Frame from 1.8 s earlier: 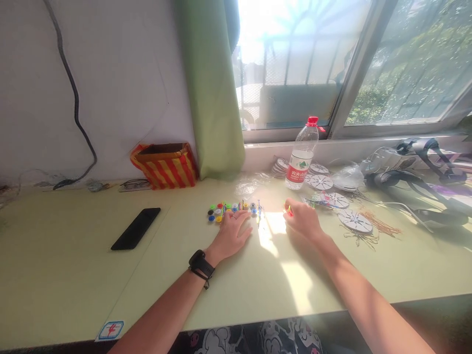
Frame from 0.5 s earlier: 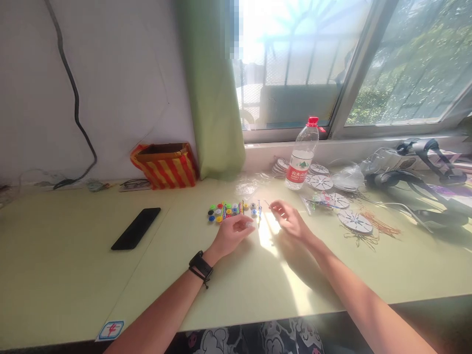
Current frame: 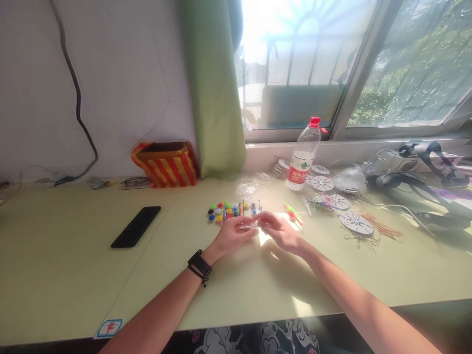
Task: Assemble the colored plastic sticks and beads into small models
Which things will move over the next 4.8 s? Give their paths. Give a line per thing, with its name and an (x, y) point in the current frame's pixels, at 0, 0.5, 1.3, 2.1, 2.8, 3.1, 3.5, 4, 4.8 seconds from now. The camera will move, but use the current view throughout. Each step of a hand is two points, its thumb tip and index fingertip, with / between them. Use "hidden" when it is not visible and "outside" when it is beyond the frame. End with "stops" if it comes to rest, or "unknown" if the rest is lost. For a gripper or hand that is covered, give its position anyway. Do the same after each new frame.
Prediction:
white plastic stick: (251, 227) (257, 223) (258, 225) (258, 224) (256, 227) (257, 227) (257, 228) (267, 220) hidden
white plastic bead: (252, 225) (254, 223) (257, 225) (257, 224) (253, 224) (255, 223) (256, 224) (267, 220) hidden
left hand: (259, 232)/(259, 224) (256, 227)/(257, 223) (257, 230)/(258, 226) (256, 227)/(255, 227) (254, 223)/(252, 220) (255, 224)/(253, 221) (258, 228)/(255, 224) (257, 229)/(256, 227) (256, 231)/(258, 227)
right hand: (259, 224)/(254, 224) (257, 226)/(257, 226) (259, 228)/(260, 228) (261, 224)/(262, 225) (264, 216)/(275, 240) (258, 220)/(264, 233) (258, 223)/(264, 233) (266, 219)/(274, 227) (280, 219)/(284, 225)

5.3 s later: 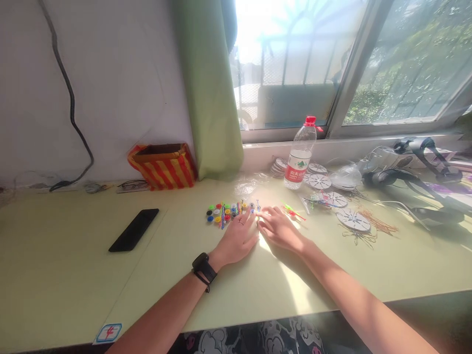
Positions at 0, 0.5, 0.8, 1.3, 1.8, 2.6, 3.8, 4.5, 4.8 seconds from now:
blue plastic stick: (258, 207) (256, 209) (259, 206) (262, 209) (255, 225) (258, 222) (256, 227) stops
blue plastic bead: (253, 213) (253, 213) (254, 216) (254, 232) (252, 227) (257, 222) (253, 222) stops
left hand: (258, 238)/(260, 215) (259, 239)/(260, 218) (262, 242)/(262, 222) (256, 235)/(259, 233) (262, 235)/(260, 224) (258, 228)/(258, 224) (251, 223)/(251, 219) stops
right hand: (263, 224)/(258, 221) (262, 222)/(259, 221) (267, 215)/(263, 213) (272, 208)/(275, 209) (263, 222)/(270, 221) (260, 223)/(263, 222) (259, 220)/(266, 230) (260, 221)/(256, 201) (258, 224)/(253, 214)

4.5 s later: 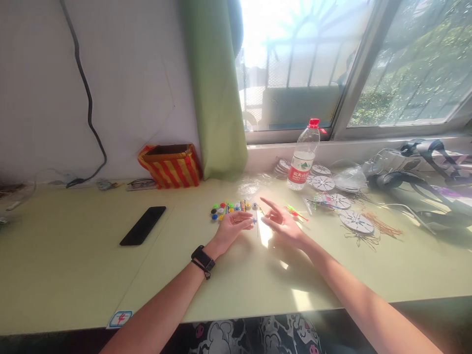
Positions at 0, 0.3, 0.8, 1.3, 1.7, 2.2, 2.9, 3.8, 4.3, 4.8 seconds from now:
blue plastic stick: (257, 224) (256, 224) (257, 226) (258, 226) (263, 220) (285, 207) stops
blue plastic bead: (254, 221) (254, 219) (254, 223) (257, 223) (263, 220) (288, 212) stops
left hand: (254, 220)/(253, 216) (252, 219)/(252, 216) (253, 220)/(253, 219) (256, 223)/(256, 221) (256, 220)/(258, 224) (256, 221)/(257, 227) (259, 224)/(258, 231) (252, 219)/(253, 221) stops
right hand: (262, 220)/(259, 200) (260, 222)/(255, 212) (268, 211)/(263, 228) (258, 223)/(264, 231) (263, 218)/(271, 227) (288, 214)/(287, 214) (266, 225)/(265, 225) (267, 212)/(271, 213) (259, 226)/(253, 218) (271, 218)/(266, 218)

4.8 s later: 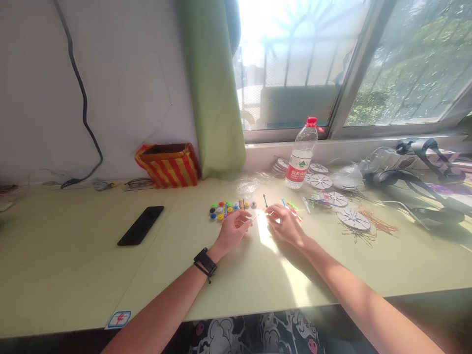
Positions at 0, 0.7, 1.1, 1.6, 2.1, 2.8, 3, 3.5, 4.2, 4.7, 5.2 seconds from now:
dark plastic stick: (266, 204) (260, 207) (260, 208) (260, 206) (261, 206) (261, 205) (261, 205) (262, 200) (261, 199) (256, 212) (254, 203)
left hand: (252, 221)/(251, 218) (256, 230)/(260, 232) (256, 231)/(262, 233) (257, 233)/(264, 235) (257, 233)/(264, 235) (256, 232)/(262, 232) (256, 232)/(261, 232) (256, 232)/(257, 237) (255, 231)/(258, 227) (252, 220)/(250, 219) (248, 215)/(248, 222)
right hand: (270, 217)/(265, 217) (266, 218)/(260, 221) (266, 219)/(261, 222) (267, 217)/(261, 218) (267, 218)/(262, 219) (267, 217)/(263, 219) (267, 216)/(263, 218) (270, 207)/(264, 207) (272, 204)/(265, 203) (268, 206)/(264, 211) (261, 218)/(257, 216)

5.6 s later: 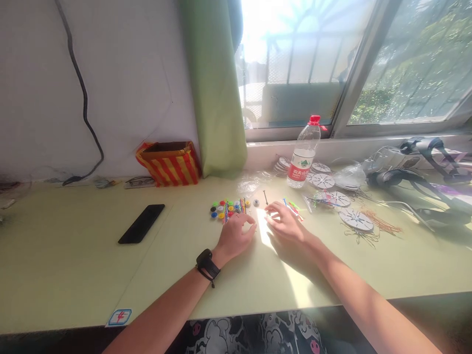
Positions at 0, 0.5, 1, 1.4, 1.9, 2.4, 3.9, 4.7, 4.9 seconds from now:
dark plastic stick: (266, 201) (262, 205) (262, 205) (262, 205) (271, 213) (265, 224) (257, 217) stops
dark gray plastic bead: (256, 203) (256, 203) (256, 203) (256, 203) (266, 212) (257, 228) (257, 219) stops
left hand: (254, 225)/(254, 226) (255, 230)/(258, 236) (256, 231)/(260, 236) (257, 231)/(260, 236) (259, 233)/(261, 231) (258, 232)/(259, 229) (257, 220)/(259, 220) stops
right hand: (266, 217)/(262, 214) (267, 219)/(263, 217) (266, 219)/(263, 216) (267, 218)/(263, 216) (269, 210)/(283, 223) (263, 218)/(285, 224) (261, 220)/(263, 224) (262, 221)/(262, 228) (262, 218)/(259, 222)

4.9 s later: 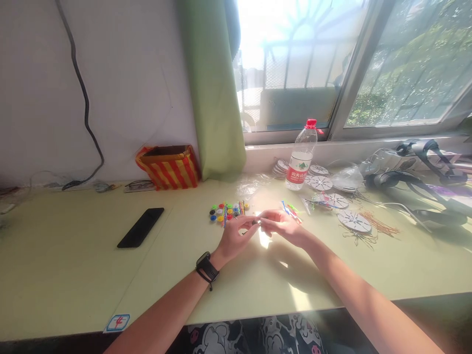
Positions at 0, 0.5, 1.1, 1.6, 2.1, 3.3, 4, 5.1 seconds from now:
dark plastic stick: (257, 221) (254, 224) (252, 226) (249, 227) (259, 235) (254, 219) (254, 217) (256, 223)
left hand: (259, 226)/(261, 221) (258, 226)/(260, 223) (259, 227)/(259, 223) (259, 227)/(258, 225) (265, 236)/(265, 231) (253, 219)/(253, 216) (253, 218)/(251, 218) (255, 222)/(253, 221)
right hand: (261, 221)/(258, 224) (261, 222)/(256, 220) (260, 222)/(256, 219) (260, 224)/(256, 223) (261, 219)/(260, 218) (260, 217)/(266, 228) (261, 214)/(269, 232) (255, 224)/(264, 235)

